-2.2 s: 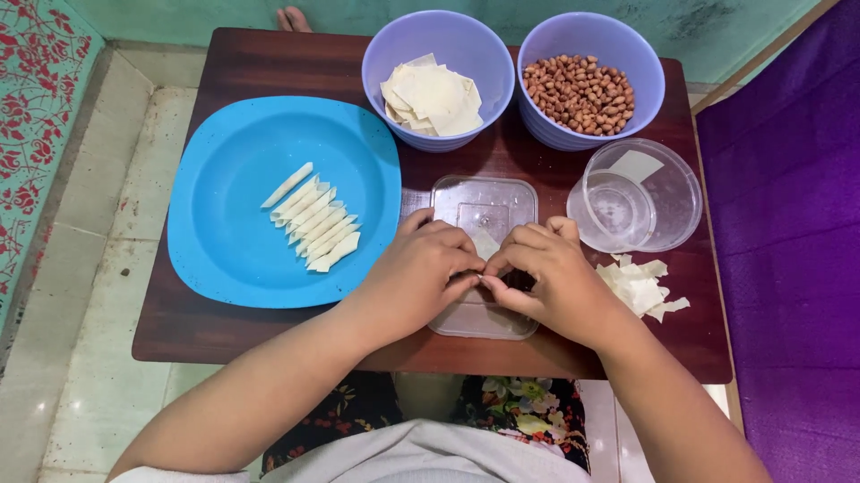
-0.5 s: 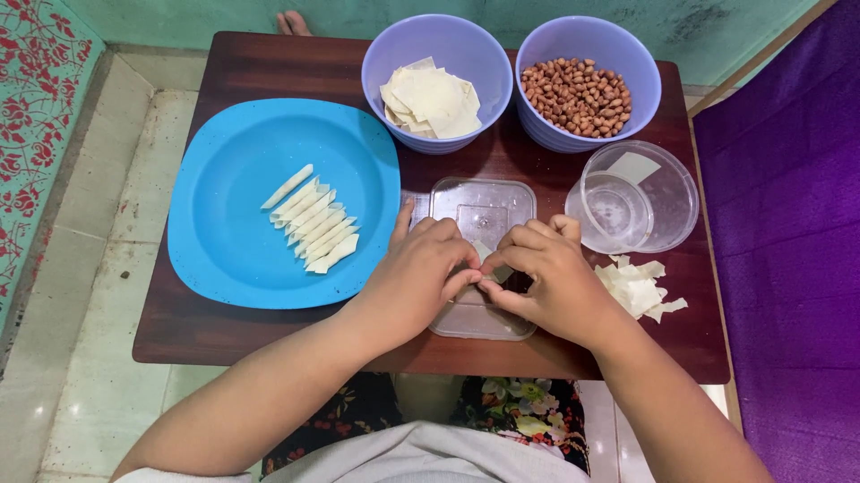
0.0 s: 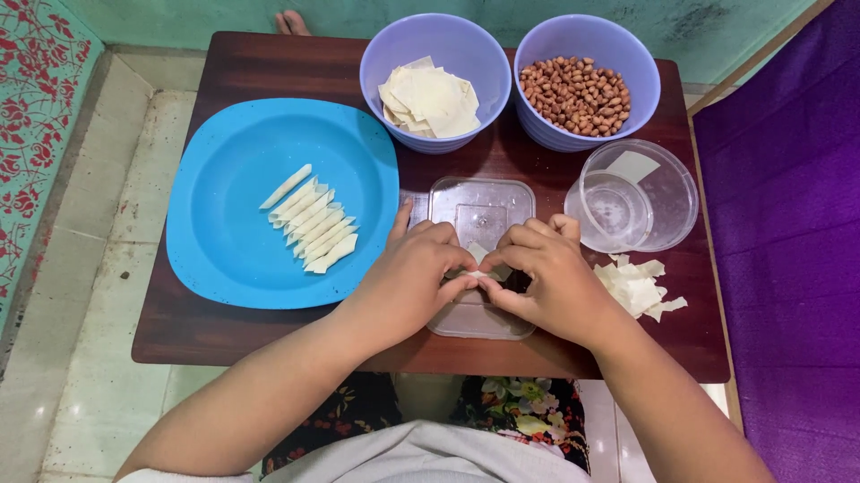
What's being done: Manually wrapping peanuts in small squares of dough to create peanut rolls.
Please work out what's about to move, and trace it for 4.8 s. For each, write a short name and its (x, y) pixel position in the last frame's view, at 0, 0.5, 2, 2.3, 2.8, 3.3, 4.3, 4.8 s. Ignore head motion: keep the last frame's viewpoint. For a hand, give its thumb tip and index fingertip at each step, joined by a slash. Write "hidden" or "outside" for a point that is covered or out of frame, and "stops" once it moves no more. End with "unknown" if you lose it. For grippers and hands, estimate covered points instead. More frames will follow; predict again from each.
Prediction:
left hand: (473, 285)/(469, 273) (473, 280)/(466, 270) (473, 268)/(467, 261) stops
right hand: (485, 280)/(486, 271) (485, 276)/(482, 265) (497, 258)/(493, 245) (608, 193)/(618, 198) (558, 210)/(601, 216) (559, 207)/(598, 217) (511, 264)/(494, 269) (509, 264)/(485, 262)

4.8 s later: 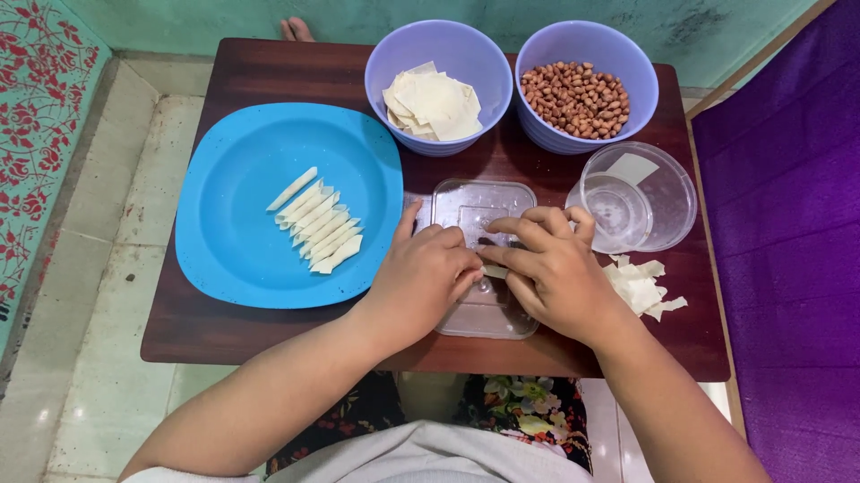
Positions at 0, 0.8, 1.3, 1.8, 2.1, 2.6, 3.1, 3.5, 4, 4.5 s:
right hand: (512, 263)/(488, 260) (512, 266)/(500, 264) (508, 276)/(488, 266) (506, 270)/(492, 262) (499, 272)/(488, 258) (492, 276)/(486, 251) (494, 275)/(493, 265) (493, 274)/(489, 263) (490, 269)/(486, 259) (489, 265)/(486, 255)

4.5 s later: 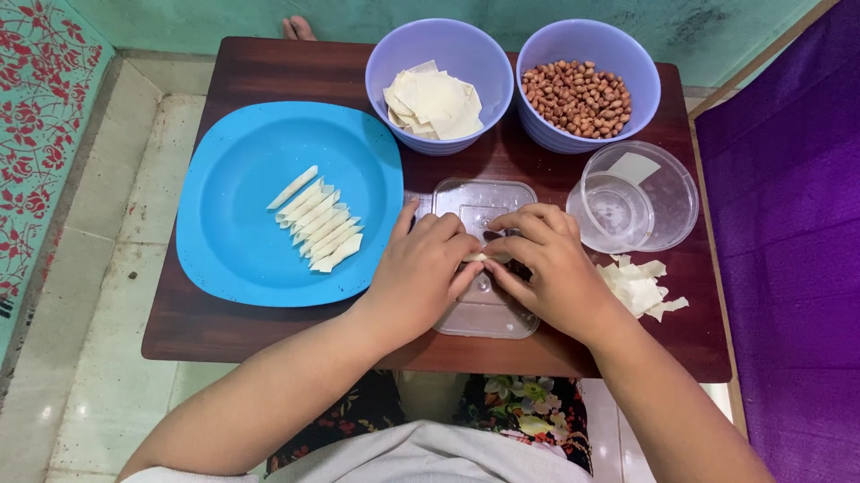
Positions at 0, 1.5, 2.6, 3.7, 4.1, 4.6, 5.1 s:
dough wrapper for peanut roll: (480, 256) (486, 252) (502, 257) (495, 254) (493, 254) (501, 252) (502, 258)
left hand: (480, 263)/(474, 251) (488, 260)/(489, 253) (491, 265)/(498, 255) (500, 265)/(504, 246) (500, 268)/(502, 247) (499, 265)/(500, 247) (493, 263)/(498, 253)
right hand: (489, 264)/(487, 254) (497, 253)/(494, 242) (502, 257)/(504, 241) (503, 256)/(504, 249) (503, 253)/(501, 244) (505, 252)/(519, 239) (499, 256)/(503, 246)

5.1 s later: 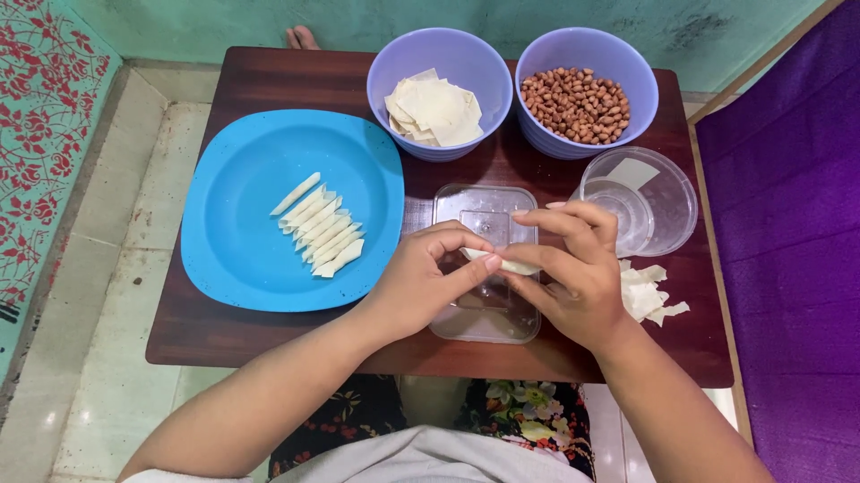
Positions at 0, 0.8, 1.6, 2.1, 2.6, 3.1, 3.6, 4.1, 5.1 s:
dough wrapper for peanut roll: (500, 262) (495, 264) (499, 262) (502, 263) (503, 262) (503, 259) (500, 260) (488, 255) (264, 172)
left hand: (492, 266)/(496, 257) (497, 278)/(499, 268) (494, 269)/(500, 264) (494, 273)/(500, 267) (497, 270)/(504, 256) (501, 275)/(504, 255) (497, 268)/(503, 256) (489, 260)/(491, 250) (256, 184)/(254, 169)
right hand: (497, 260)/(501, 249) (497, 263)/(499, 254) (495, 264)/(501, 247) (496, 263)/(501, 253) (497, 262)/(502, 254) (502, 257)/(513, 252) (498, 263)/(502, 250) (498, 254)/(496, 246) (271, 186)/(270, 176)

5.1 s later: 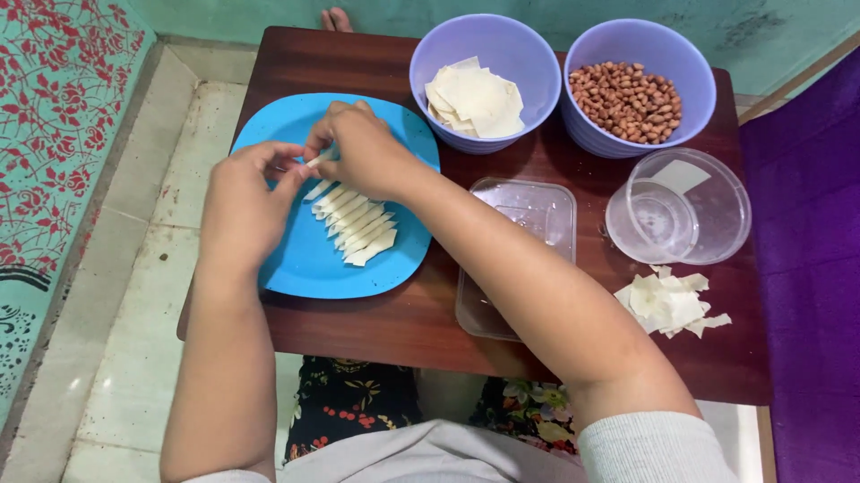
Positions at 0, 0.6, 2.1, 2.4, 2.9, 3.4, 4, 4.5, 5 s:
dough wrapper for peanut roll: (318, 161) (324, 176) hidden hidden (345, 190) stops
dough wrapper for peanut roll: hidden hidden hidden (493, 114) (537, 151) (564, 239) (538, 278) stops
left hand: (305, 172)/(304, 157) (309, 186)/(313, 172) (463, 112)/(447, 104) (467, 112)/(466, 105) (522, 142)/(526, 142) (538, 241)/(537, 248) (503, 271)/(517, 263) (526, 300)/(524, 285) (526, 301)/(524, 286)
right hand: (317, 174)/(318, 165) (341, 167)/(335, 173) (503, 105)/(497, 90) (502, 112)/(504, 100) (550, 137)/(554, 126) (576, 239)/(566, 235) (575, 284)/(555, 280) (546, 297)/(546, 292) (543, 300)/(546, 295)

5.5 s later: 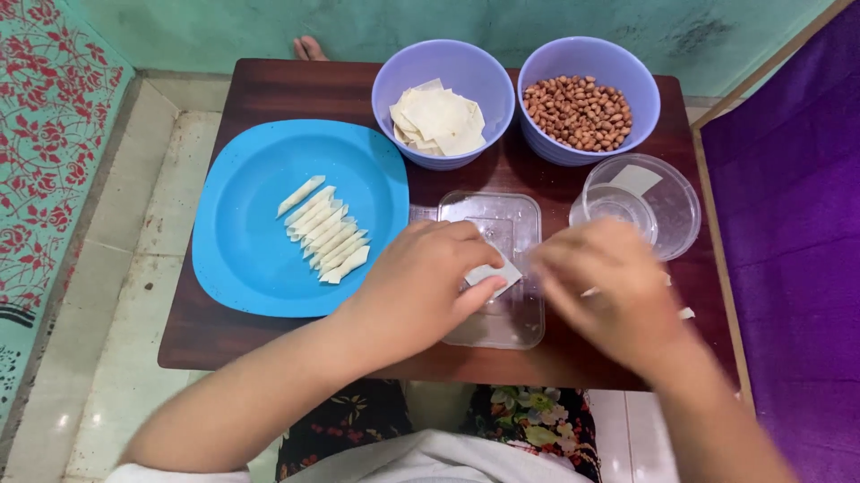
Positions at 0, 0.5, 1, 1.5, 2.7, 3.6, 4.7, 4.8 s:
left hand: (497, 285)/(500, 272) (605, 111)/(597, 108) (598, 114)/(594, 117) (554, 249)/(540, 239) (478, 286)/(478, 282) (480, 281)/(485, 279) (480, 291)/(482, 285) (480, 291)/(481, 285)
right hand: (538, 265)/(534, 253) (637, 119)/(637, 110) (629, 117)/(620, 121) (545, 251)/(549, 231) (484, 292)/(484, 274) (487, 309)/(493, 295) (490, 299)/(495, 289) (490, 306)/(493, 282)

